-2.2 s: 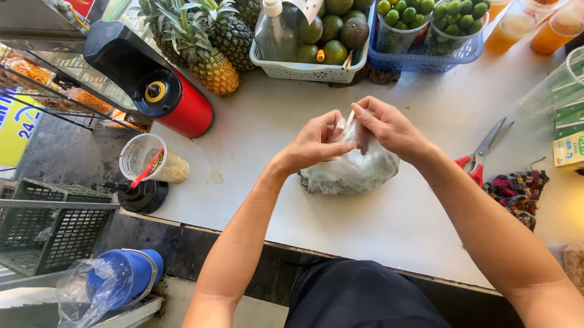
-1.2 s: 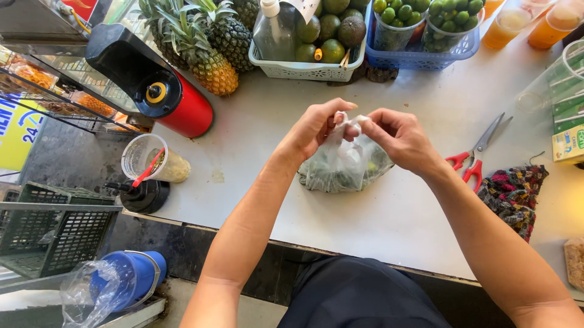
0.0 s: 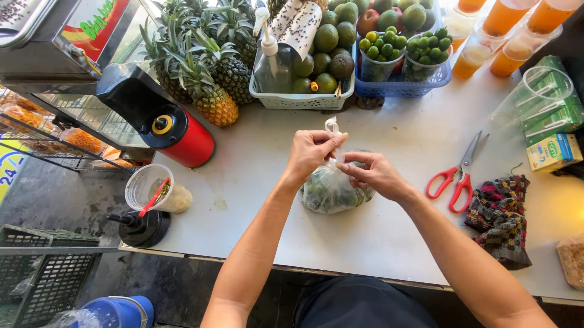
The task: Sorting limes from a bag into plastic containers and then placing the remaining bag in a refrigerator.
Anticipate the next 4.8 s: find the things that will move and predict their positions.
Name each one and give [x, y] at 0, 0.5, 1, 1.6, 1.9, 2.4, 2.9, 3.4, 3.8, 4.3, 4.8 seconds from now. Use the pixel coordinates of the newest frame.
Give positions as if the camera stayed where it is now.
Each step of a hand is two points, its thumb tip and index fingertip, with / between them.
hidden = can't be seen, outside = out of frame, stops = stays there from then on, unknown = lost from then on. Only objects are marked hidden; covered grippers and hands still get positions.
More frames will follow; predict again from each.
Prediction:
clear plastic bag of limes: [336, 185] [341, 188] [342, 187] [344, 189] [342, 190] [344, 190] [341, 190] [334, 184] [332, 187] outside outside
left hand: [344, 136]/[342, 147] [352, 150]/[367, 128] [347, 150]/[350, 128] [345, 173]/[355, 161] [349, 175]/[354, 170] [345, 170]/[350, 172] [342, 165]/[341, 170] [334, 167]/[335, 168] [254, 229]/[257, 227] outside outside
right hand: [347, 163]/[338, 153] [355, 160]/[352, 164] [342, 181]/[341, 174] [358, 167]/[353, 168] [355, 178]/[353, 174] [356, 170]/[358, 158] [361, 169]/[362, 163] [345, 196]/[343, 160] [335, 178]/[337, 165] [212, 324]/[213, 309] outside

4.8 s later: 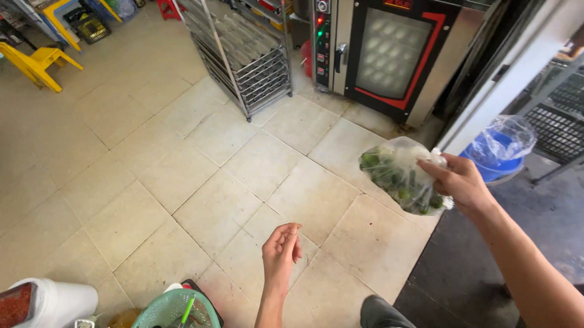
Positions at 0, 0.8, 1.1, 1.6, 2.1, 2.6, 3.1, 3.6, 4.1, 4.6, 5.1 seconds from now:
clear plastic bag of limes: [405, 175] [150, 48] [93, 18] outside outside outside outside outside outside outside outside
left hand: [297, 229]/[302, 227] [122, 136]/[117, 136] [74, 74]/[71, 74] [0, 24]/[9, 28] outside outside outside outside outside outside outside
right hand: [424, 161]/[422, 165] [147, 36]/[151, 40] [89, 6]/[94, 12] outside outside outside outside outside outside outside outside

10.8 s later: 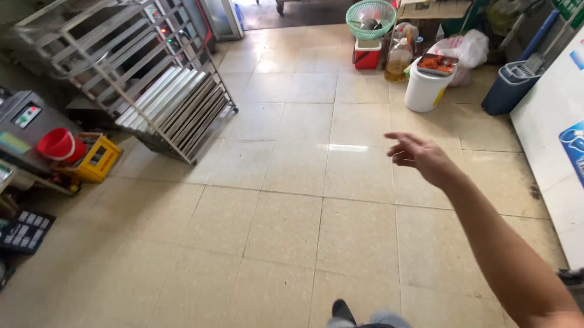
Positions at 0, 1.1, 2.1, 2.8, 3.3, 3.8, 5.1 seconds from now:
left hand: [413, 326]/[426, 284] outside outside outside outside outside outside
right hand: [402, 138]/[387, 140] outside unknown

